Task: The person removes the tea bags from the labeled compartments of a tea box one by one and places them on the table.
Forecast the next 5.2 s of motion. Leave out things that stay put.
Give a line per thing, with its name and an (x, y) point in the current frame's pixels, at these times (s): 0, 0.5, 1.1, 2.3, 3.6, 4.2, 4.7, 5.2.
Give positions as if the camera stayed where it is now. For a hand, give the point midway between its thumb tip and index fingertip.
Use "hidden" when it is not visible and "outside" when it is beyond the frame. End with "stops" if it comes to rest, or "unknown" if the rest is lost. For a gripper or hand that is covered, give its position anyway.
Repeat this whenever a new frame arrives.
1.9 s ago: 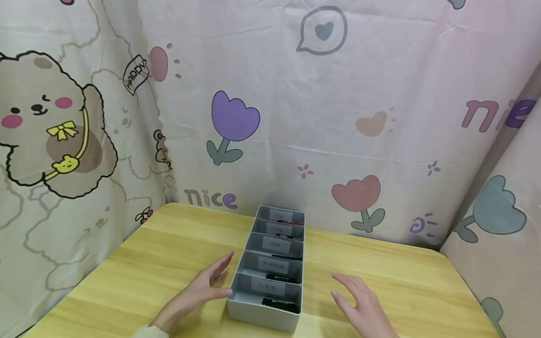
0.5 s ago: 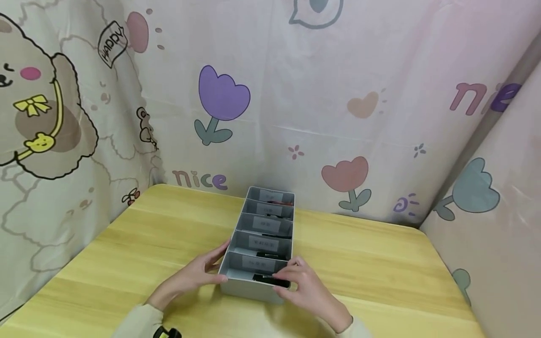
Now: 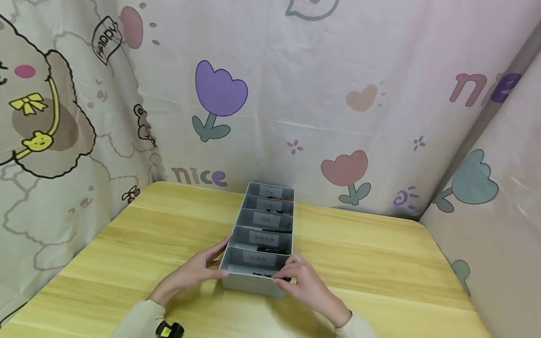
black tea bag with yellow label: (268, 276) (267, 274) (274, 261) (295, 233) (309, 234) (311, 239) (309, 246) (307, 249)
right hand: (268, 285) (272, 282) (286, 261) (305, 220) (317, 222) (317, 227) (315, 235) (312, 236)

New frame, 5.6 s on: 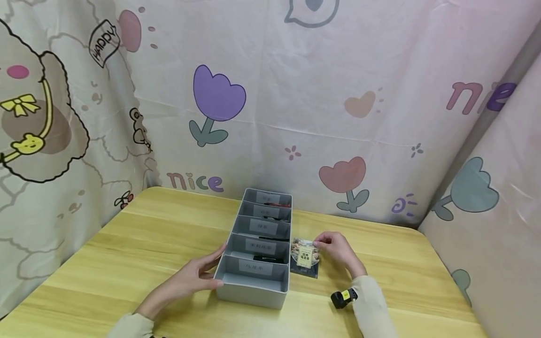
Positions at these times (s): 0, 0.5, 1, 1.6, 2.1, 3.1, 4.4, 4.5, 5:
black tea bag with yellow label: (304, 258) (299, 269) stops
right hand: (310, 246) (310, 239) (310, 236) (305, 239) (293, 242) (269, 259) (270, 269) stops

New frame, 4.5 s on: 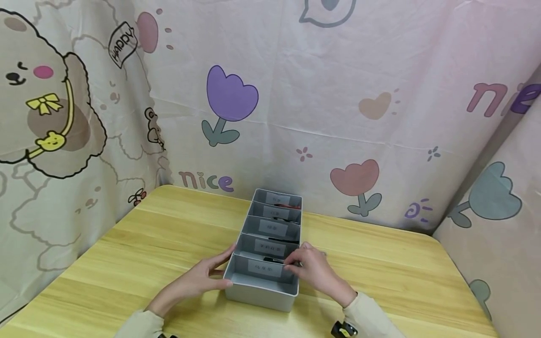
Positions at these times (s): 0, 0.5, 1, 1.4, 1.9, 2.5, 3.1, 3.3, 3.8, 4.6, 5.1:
black tea bag with teal label: (277, 261) (276, 262) (275, 256) (277, 252) (285, 246) (302, 247) (315, 254) (320, 256) (326, 258) (337, 261) (343, 267)
right hand: (279, 270) (279, 270) (282, 262) (284, 249) (296, 239) (312, 237) (321, 241) (326, 242) (332, 243) (341, 247) (346, 253)

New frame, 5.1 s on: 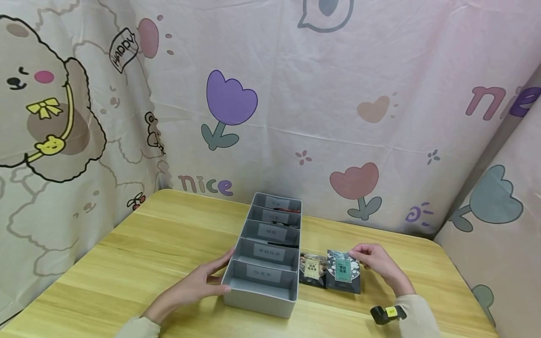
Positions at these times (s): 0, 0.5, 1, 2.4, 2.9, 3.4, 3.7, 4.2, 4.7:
right hand: (346, 257) (348, 261) (346, 262) (344, 257) (327, 252) (306, 247) (292, 247) (288, 249) (287, 250)

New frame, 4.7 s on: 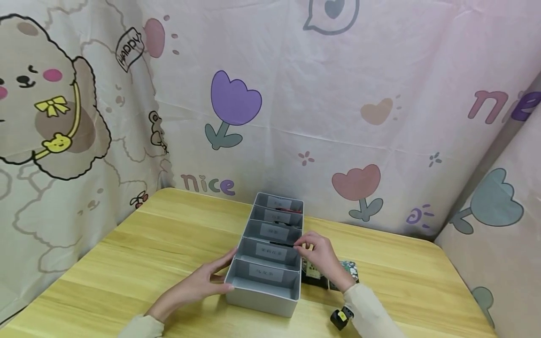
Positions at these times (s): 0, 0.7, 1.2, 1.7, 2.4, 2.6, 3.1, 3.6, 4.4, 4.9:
black tea bag with green label: (283, 245) (283, 244) (284, 242) (285, 239) (290, 233) (291, 234) (293, 240) (294, 247) (311, 252) (334, 253)
right hand: (289, 250) (290, 246) (290, 242) (293, 239) (302, 227) (304, 225) (303, 223) (305, 231) (320, 236) (343, 238)

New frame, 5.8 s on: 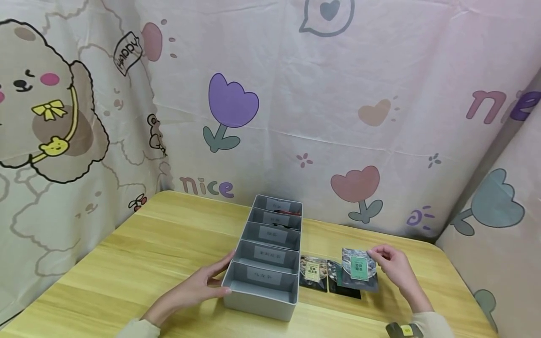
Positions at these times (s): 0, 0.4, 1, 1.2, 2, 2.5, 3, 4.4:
black tea bag with green label: (359, 269) (373, 277) (379, 283) (378, 284) (375, 286) (375, 286) (375, 286) hidden
right hand: (367, 255) (379, 263) (386, 270) (385, 270) (383, 267) (384, 266) (374, 256) (294, 244)

